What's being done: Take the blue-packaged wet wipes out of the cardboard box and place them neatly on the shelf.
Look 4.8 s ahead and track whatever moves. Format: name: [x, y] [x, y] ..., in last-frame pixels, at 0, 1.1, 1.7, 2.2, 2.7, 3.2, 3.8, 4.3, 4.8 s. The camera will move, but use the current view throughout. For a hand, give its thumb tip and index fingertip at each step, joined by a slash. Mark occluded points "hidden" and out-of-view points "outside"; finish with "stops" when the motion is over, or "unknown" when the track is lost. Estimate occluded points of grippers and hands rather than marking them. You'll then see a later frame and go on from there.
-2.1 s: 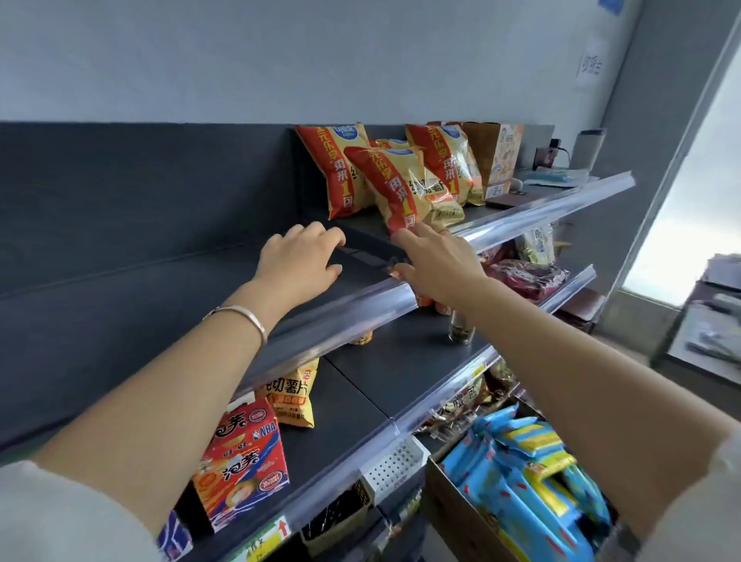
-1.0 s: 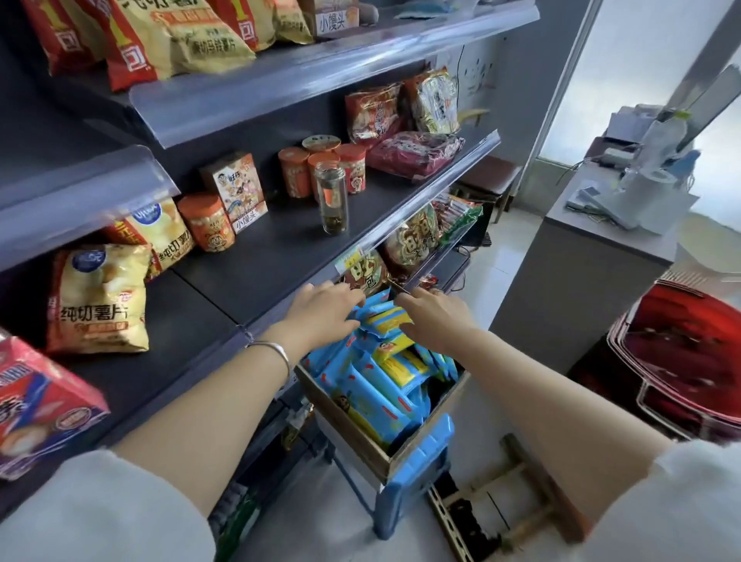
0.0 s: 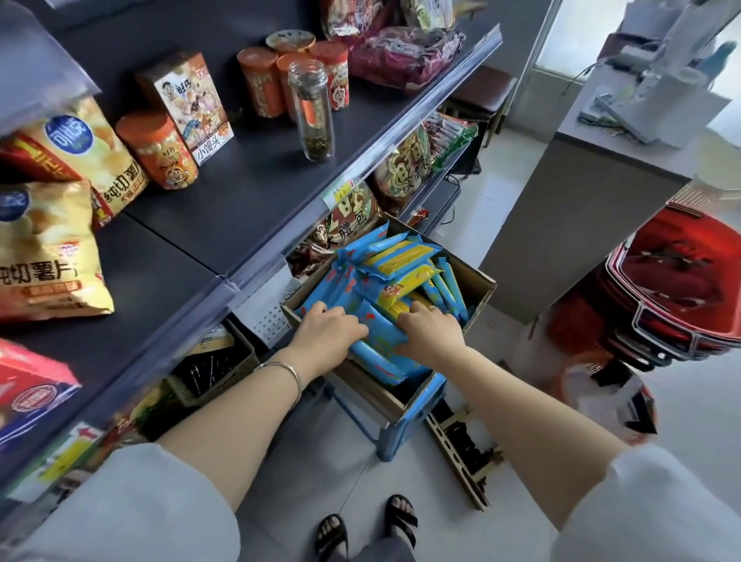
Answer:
blue and yellow wet wipes pack: [366, 351] [291, 208] [123, 125] outside hidden hidden hidden hidden hidden
blue and yellow wet wipes pack: [390, 334] [387, 220] [292, 126] outside hidden hidden hidden hidden hidden
left hand: [348, 339]/[356, 333] [268, 191]/[259, 180] [38, 102]/[10, 49] unknown
right hand: [392, 342]/[404, 327] [399, 216]/[405, 215] [291, 122]/[322, 112] outside unknown

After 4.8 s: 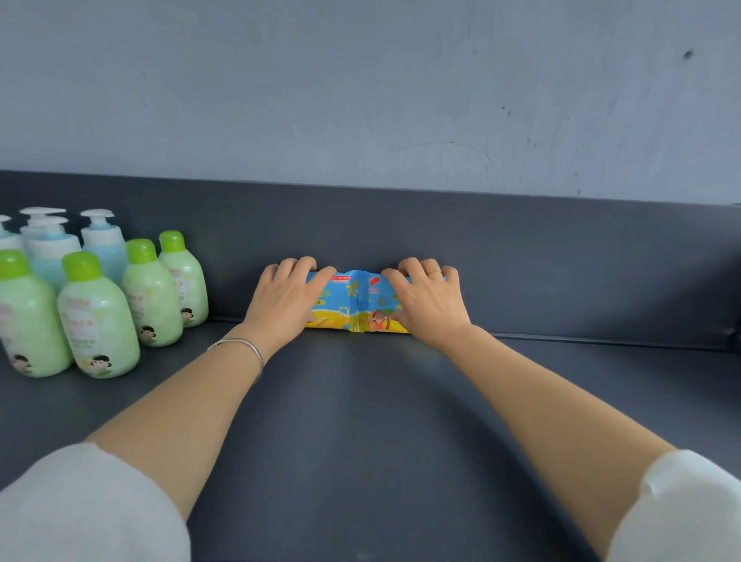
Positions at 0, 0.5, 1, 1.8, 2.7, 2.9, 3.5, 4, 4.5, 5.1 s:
left hand: [314, 312]/[328, 263] [318, 300]/[330, 258] [354, 300]/[359, 289] outside unknown
right hand: [389, 314]/[390, 274] [402, 296]/[389, 265] [428, 320]/[429, 297] outside unknown

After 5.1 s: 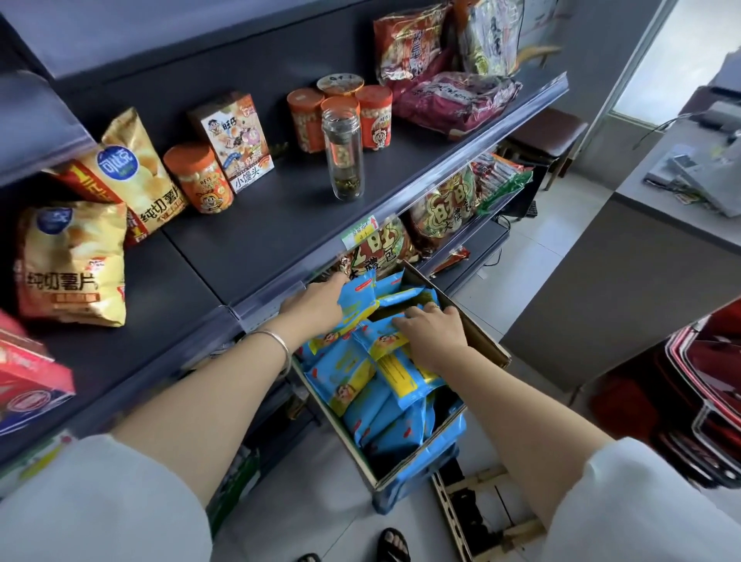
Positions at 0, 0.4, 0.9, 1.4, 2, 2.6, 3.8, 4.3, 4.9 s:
blue and yellow wet wipes pack: [344, 311] [337, 260] [320, 273] [366, 309] [374, 306] [333, 306] hidden hidden hidden
blue and yellow wet wipes pack: [390, 333] [391, 290] [390, 282] [406, 338] [401, 338] [403, 330] hidden hidden outside
left hand: [331, 299]/[344, 281] [320, 251]/[323, 244] [320, 250]/[326, 230] [352, 295]/[358, 286] [357, 321]/[358, 300] [327, 302]/[322, 282] unknown
right hand: [413, 337]/[393, 316] [430, 289]/[398, 271] [420, 276]/[394, 254] [427, 338]/[417, 323] [399, 337]/[406, 310] [402, 323]/[405, 304] unknown

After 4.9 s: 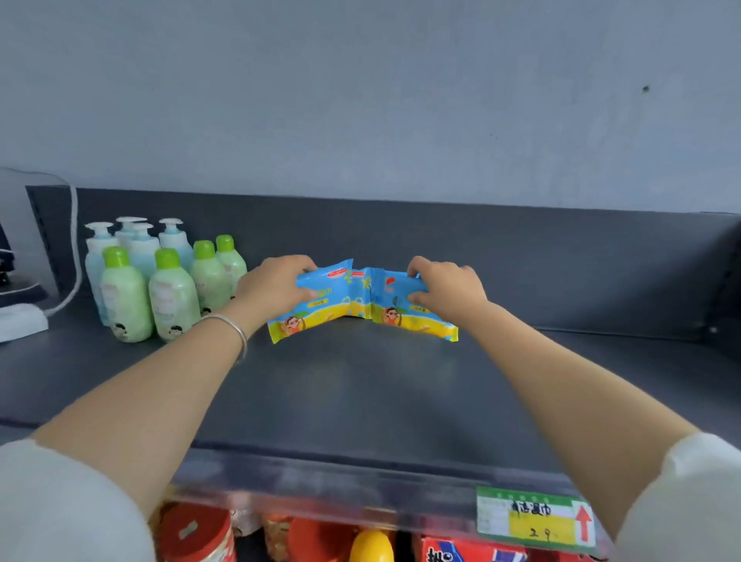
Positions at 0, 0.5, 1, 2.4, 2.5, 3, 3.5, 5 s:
blue and yellow wet wipes pack: [313, 301] [320, 300] [333, 295] [371, 311] stops
left hand: [315, 290]/[315, 270] [330, 289]/[334, 274] [337, 302]/[348, 266] [687, 372]/[678, 368] outside outside outside outside
right hand: [414, 290]/[413, 273] [401, 292]/[401, 277] [399, 297]/[396, 267] outside outside outside unknown

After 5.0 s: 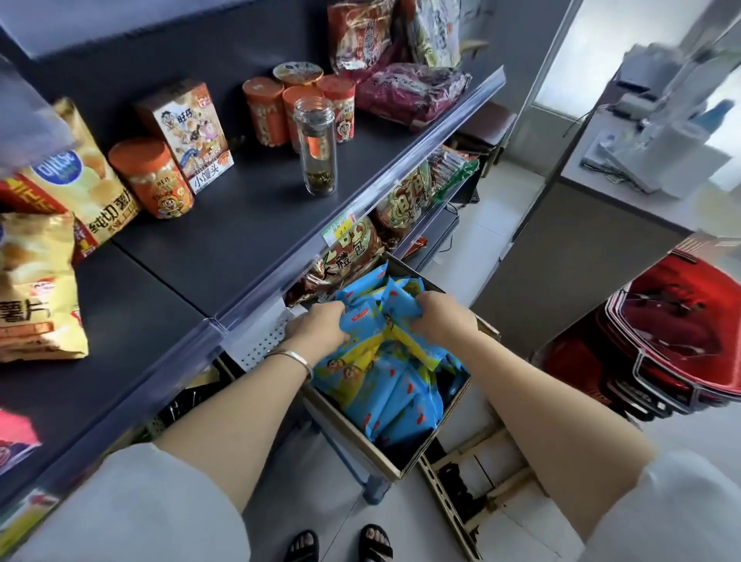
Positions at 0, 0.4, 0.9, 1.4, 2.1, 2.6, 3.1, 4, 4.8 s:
blue and yellow wet wipes pack: [353, 328] [309, 243] [32, 92] hidden hidden hidden hidden hidden hidden
blue and yellow wet wipes pack: [413, 324] [404, 242] [297, 97] outside hidden hidden hidden hidden hidden
left hand: [349, 331]/[339, 323] [300, 228]/[291, 220] [72, 39]/outside unknown
right hand: [418, 318]/[419, 315] [409, 240]/[410, 216] [297, 71]/[315, 39] unknown

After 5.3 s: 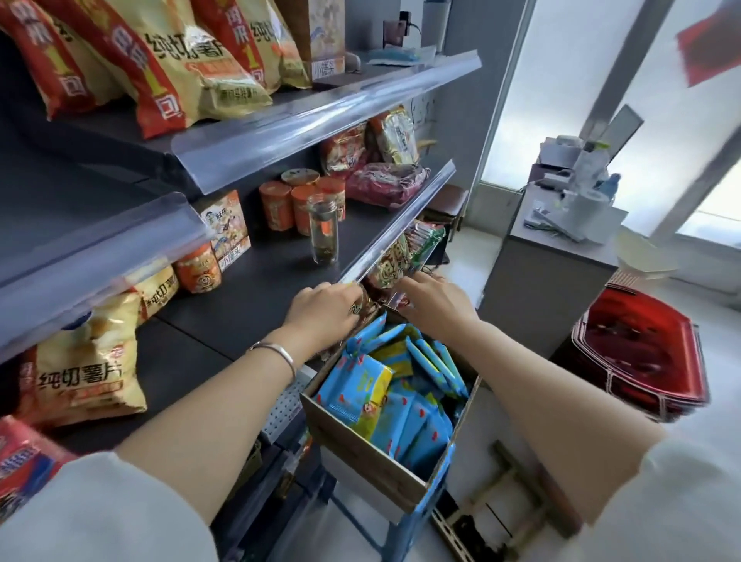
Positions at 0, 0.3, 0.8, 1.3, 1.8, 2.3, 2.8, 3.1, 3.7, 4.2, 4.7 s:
blue and yellow wet wipes pack: [360, 394] [360, 394] [370, 391] [367, 391] [368, 353] [346, 299] [271, 202] [28, 165] hidden hidden hidden
blue and yellow wet wipes pack: [427, 365] [427, 365] [418, 356] [414, 358] [427, 343] [410, 282] [363, 200] [242, 165] outside hidden hidden
left hand: [357, 308]/[356, 299] [364, 330]/[365, 324] [367, 377]/[361, 356] [364, 383]/[347, 365] [364, 343]/[357, 336] [343, 287]/[338, 283] [261, 179]/[252, 149] [13, 105]/outside unknown
right hand: [401, 303]/[395, 287] [422, 325]/[418, 314] [415, 363]/[423, 344] [418, 362]/[421, 350] [431, 328]/[431, 324] [423, 274]/[413, 260] [377, 194]/[375, 173] [258, 152]/[252, 118] outside unknown

